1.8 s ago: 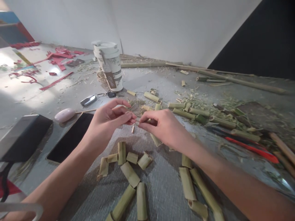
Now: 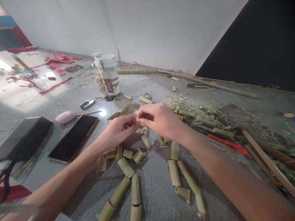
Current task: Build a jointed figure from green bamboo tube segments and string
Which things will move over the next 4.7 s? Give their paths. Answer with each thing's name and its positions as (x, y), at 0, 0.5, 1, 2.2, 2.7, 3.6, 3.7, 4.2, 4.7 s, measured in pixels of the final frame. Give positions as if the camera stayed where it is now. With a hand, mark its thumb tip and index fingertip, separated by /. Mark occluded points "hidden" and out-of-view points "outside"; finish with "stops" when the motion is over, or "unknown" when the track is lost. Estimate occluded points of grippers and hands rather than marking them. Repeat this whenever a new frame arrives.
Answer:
strung chain of short bamboo segments: (145, 131) (143, 133) (142, 134) (138, 134) stops
left hand: (140, 125)/(140, 130) (139, 125)/(141, 130) (130, 120)/(135, 120) (136, 122)/(135, 121) (136, 120)/(135, 122) (136, 123)/(134, 119) stops
right hand: (139, 120)/(140, 122) (144, 114)/(143, 119) (139, 118)/(141, 122) (136, 123)/(134, 124) (136, 123)/(134, 124) (138, 126)/(135, 125) (138, 125)/(135, 126) (135, 121)/(136, 123) (133, 122)/(132, 123)

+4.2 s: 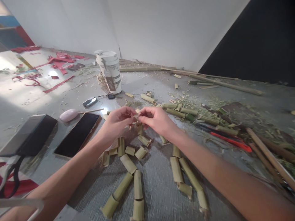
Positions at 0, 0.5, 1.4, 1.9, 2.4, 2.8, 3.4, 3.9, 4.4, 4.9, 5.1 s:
left hand: (138, 119)/(137, 116) (137, 120)/(136, 117) (137, 119)/(138, 118) (139, 121)/(139, 121) (139, 122)/(140, 122) (140, 122)/(139, 124) (139, 121)/(137, 124) stops

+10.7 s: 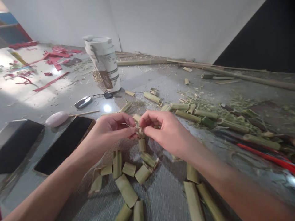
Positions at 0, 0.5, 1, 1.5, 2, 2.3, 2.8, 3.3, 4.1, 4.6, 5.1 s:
thin string with small bamboo peg: (139, 130) (136, 126) (138, 128) (138, 129) (136, 129) (134, 130) (134, 127) (134, 126) (135, 130) stops
left hand: (140, 129)/(136, 129) (138, 124)/(137, 123) (138, 130)/(136, 131) (135, 130)/(135, 130) (135, 131)/(135, 131) (132, 130)/(131, 130) (131, 133)/(130, 133) (131, 133)/(130, 132) (134, 129)/(133, 128) (133, 130)/(134, 129) (135, 132)/(135, 129)
right hand: (145, 129)/(141, 131) (141, 132)/(138, 134) (145, 132)/(141, 135) (144, 132)/(142, 129) (146, 115)/(143, 119) (135, 123)/(132, 129) (131, 132)/(133, 135) (134, 117)/(136, 119) (145, 129)/(141, 133) (141, 127)/(139, 131) (139, 127)/(137, 130)

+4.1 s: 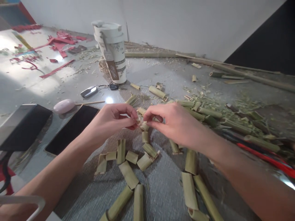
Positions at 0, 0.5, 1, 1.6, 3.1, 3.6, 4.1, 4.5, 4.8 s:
strung chain of short bamboo segments: (145, 137) (145, 137) (146, 137) (146, 138) (147, 137) (150, 141) (156, 143) (158, 146) (159, 148)
left hand: (139, 121)/(138, 120) (138, 122)/(139, 121) (140, 124)/(140, 121) (140, 121)/(138, 120) (140, 121)/(139, 120) (137, 119)/(139, 121) (139, 119)/(138, 116) (141, 119)/(142, 116) (142, 120)/(142, 122)
right hand: (149, 122)/(145, 125) (146, 120)/(144, 123) (144, 120)/(142, 122) (138, 127)/(139, 126) (139, 122)/(139, 126) (139, 119)/(141, 127) (141, 121)/(144, 128) (142, 119)/(141, 129) (140, 122)/(137, 131)

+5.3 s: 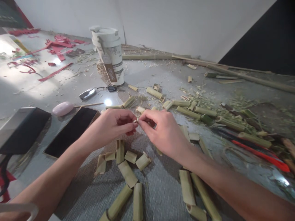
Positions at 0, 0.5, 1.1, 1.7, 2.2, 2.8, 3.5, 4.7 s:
left hand: (139, 124)/(138, 128) (139, 120)/(137, 125) (140, 125)/(137, 127) (136, 120)/(134, 126) (139, 119)/(137, 125) (140, 121)/(142, 117) (141, 123)/(141, 119) (139, 126)/(136, 125)
right hand: (140, 121)/(140, 129) (141, 121)/(139, 130) (142, 122)/(139, 131) (141, 122)/(140, 131) (142, 120)/(143, 130) (144, 121)/(145, 131) (143, 122)/(143, 133) (141, 121)/(141, 131)

